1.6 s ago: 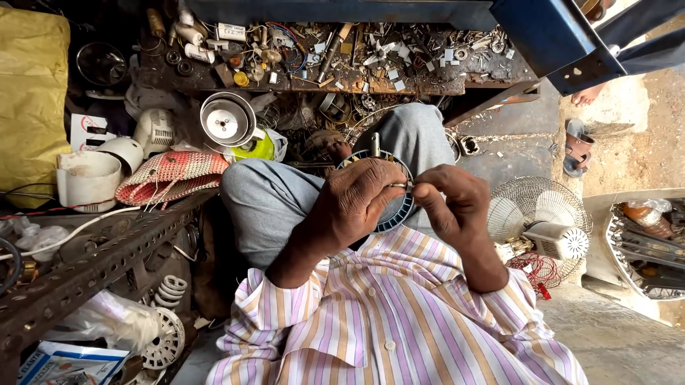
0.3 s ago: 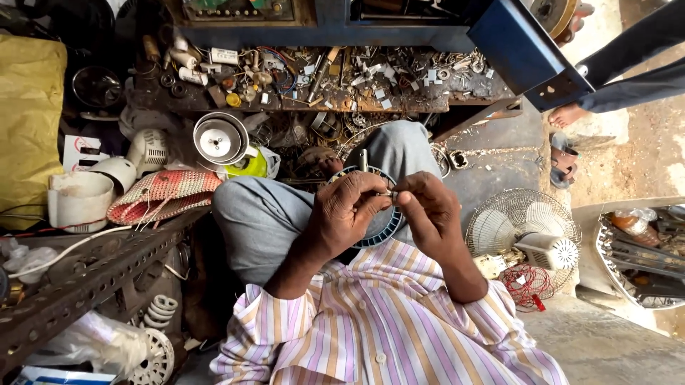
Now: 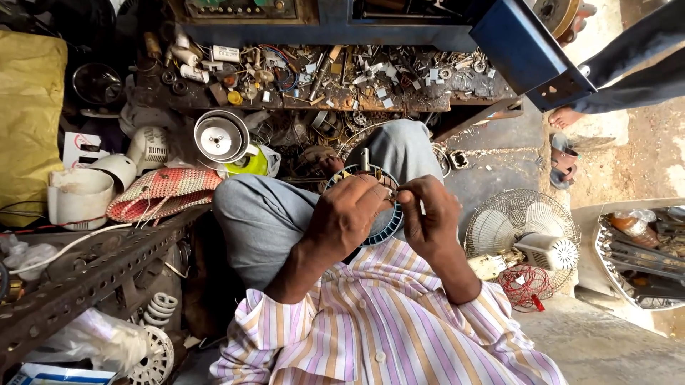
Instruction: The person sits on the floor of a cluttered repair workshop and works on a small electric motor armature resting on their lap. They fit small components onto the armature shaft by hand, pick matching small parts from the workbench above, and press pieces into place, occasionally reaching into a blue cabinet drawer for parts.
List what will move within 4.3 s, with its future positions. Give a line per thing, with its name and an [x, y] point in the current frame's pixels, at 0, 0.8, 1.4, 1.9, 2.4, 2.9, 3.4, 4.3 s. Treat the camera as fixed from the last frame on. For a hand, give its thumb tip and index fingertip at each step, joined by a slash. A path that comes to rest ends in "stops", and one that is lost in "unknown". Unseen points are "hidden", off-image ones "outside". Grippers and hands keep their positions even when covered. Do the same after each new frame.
small metal pin with bushing: [392, 194] [390, 205] [392, 209] [396, 222] [399, 220] [393, 220] [395, 221] [393, 225]
left hand: [386, 203]/[384, 190] [383, 217]/[384, 204] [386, 216]/[381, 205] [389, 224]/[383, 213] [394, 231]/[386, 216] [379, 226]/[385, 213] [380, 221]/[388, 210] [377, 220]/[388, 211]
right hand: [400, 191]/[404, 192] [401, 201]/[395, 220] [412, 198]/[404, 219] [398, 226]/[407, 210] [410, 223]/[398, 222] [412, 224]/[404, 214] [410, 232]/[409, 218] [404, 238]/[406, 221]

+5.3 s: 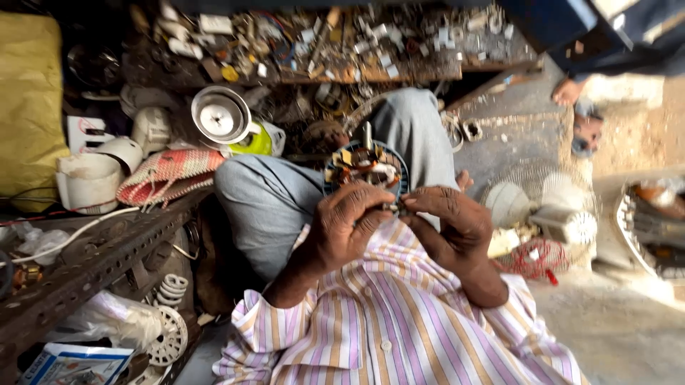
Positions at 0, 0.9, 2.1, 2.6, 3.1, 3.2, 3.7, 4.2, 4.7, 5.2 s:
copper-wound motor armature with shaft: [366, 164] [366, 164] [366, 164] [366, 164] [366, 164] [366, 164] [361, 179] [368, 181] [368, 177] [379, 176]
left hand: [391, 215]/[390, 196] [237, 179]/[245, 160] [221, 150]/[235, 139] [226, 167]/[240, 151] [232, 168]/[243, 150] [251, 173]/[256, 158] [361, 193]/[349, 164] [365, 195]/[346, 175] [363, 191]/[349, 176] [368, 186]/[353, 174]
right hand: [406, 219]/[412, 200] [459, 170]/[448, 176] [452, 175]/[441, 181] [453, 177]/[444, 182] [452, 177]/[442, 176] [441, 184]/[437, 179] [382, 192]/[396, 166] [378, 192]/[386, 171] stops

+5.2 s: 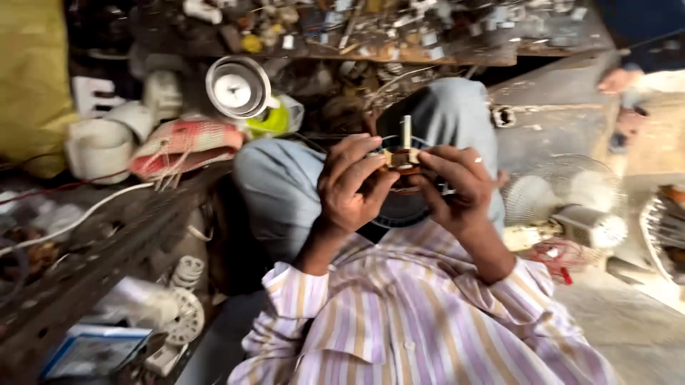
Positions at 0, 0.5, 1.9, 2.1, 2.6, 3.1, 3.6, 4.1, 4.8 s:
copper-wound motor armature with shaft: [404, 161] [381, 173] [414, 160] [399, 164] [395, 153] [407, 149] [406, 156] [401, 154] [393, 138]
left hand: [389, 173]/[374, 157] [373, 176]/[368, 156] [383, 157]/[385, 143] [370, 159]/[368, 146] [362, 135]/[367, 124] [383, 135]/[388, 120] [392, 149]/[392, 136] [386, 154]/[386, 142] [386, 150]/[381, 125]
right hand: [404, 178]/[416, 155] [387, 177]/[379, 149] [417, 164]/[428, 137] [419, 176]/[430, 162] [416, 171]/[429, 150] [425, 166]/[437, 145] [428, 167]/[430, 148] [422, 164]/[426, 151] [395, 173]/[411, 135]

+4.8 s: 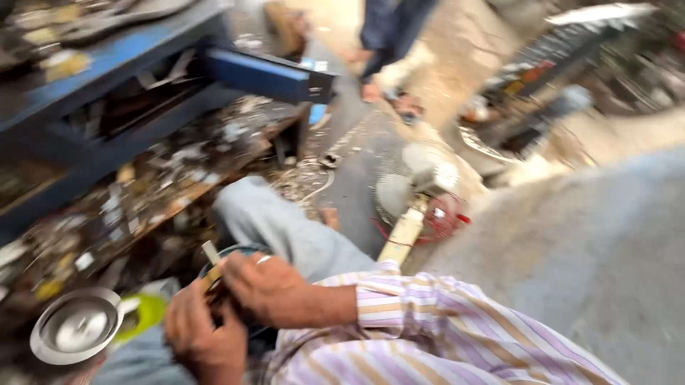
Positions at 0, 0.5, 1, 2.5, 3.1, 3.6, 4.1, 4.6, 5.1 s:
copper-wound motor armature with shaft: [223, 280] [242, 285] [228, 291] [228, 290] [237, 289] [233, 293] [234, 295] [234, 290] [238, 288]
left hand: [226, 291]/[203, 282] [245, 316]/[223, 308] [243, 306]/[233, 301] [268, 292]/[264, 282] [261, 292]/[253, 296] [253, 297]/[202, 296] [207, 343]/[176, 335] [235, 298]/[239, 287] [227, 314]/[219, 302]
right hand: [249, 297]/[233, 266] [300, 271]/[293, 261] [279, 296]/[277, 294] [279, 281]/[278, 276] [282, 282]/[275, 260] [278, 287]/[271, 266] [401, 154]/[395, 151] [267, 273]/[253, 259] [266, 282]/[235, 261]

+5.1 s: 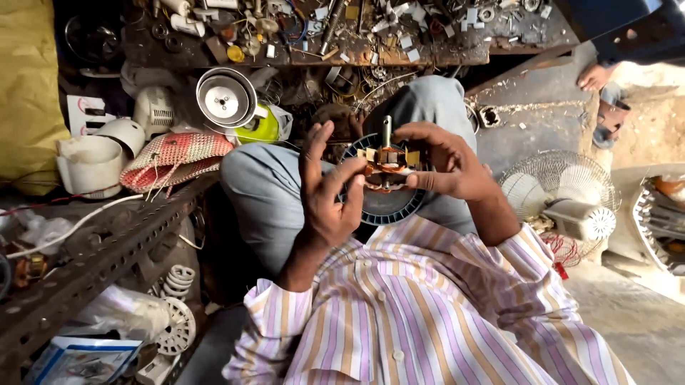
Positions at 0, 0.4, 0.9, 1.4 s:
left hand: [363, 179]/[367, 165] [372, 181]/[384, 172] [382, 183]/[389, 170] [371, 172]/[363, 144]
right hand: [408, 180]/[398, 139] [396, 188]/[378, 155] [433, 180]/[431, 148] [449, 148]/[442, 133]

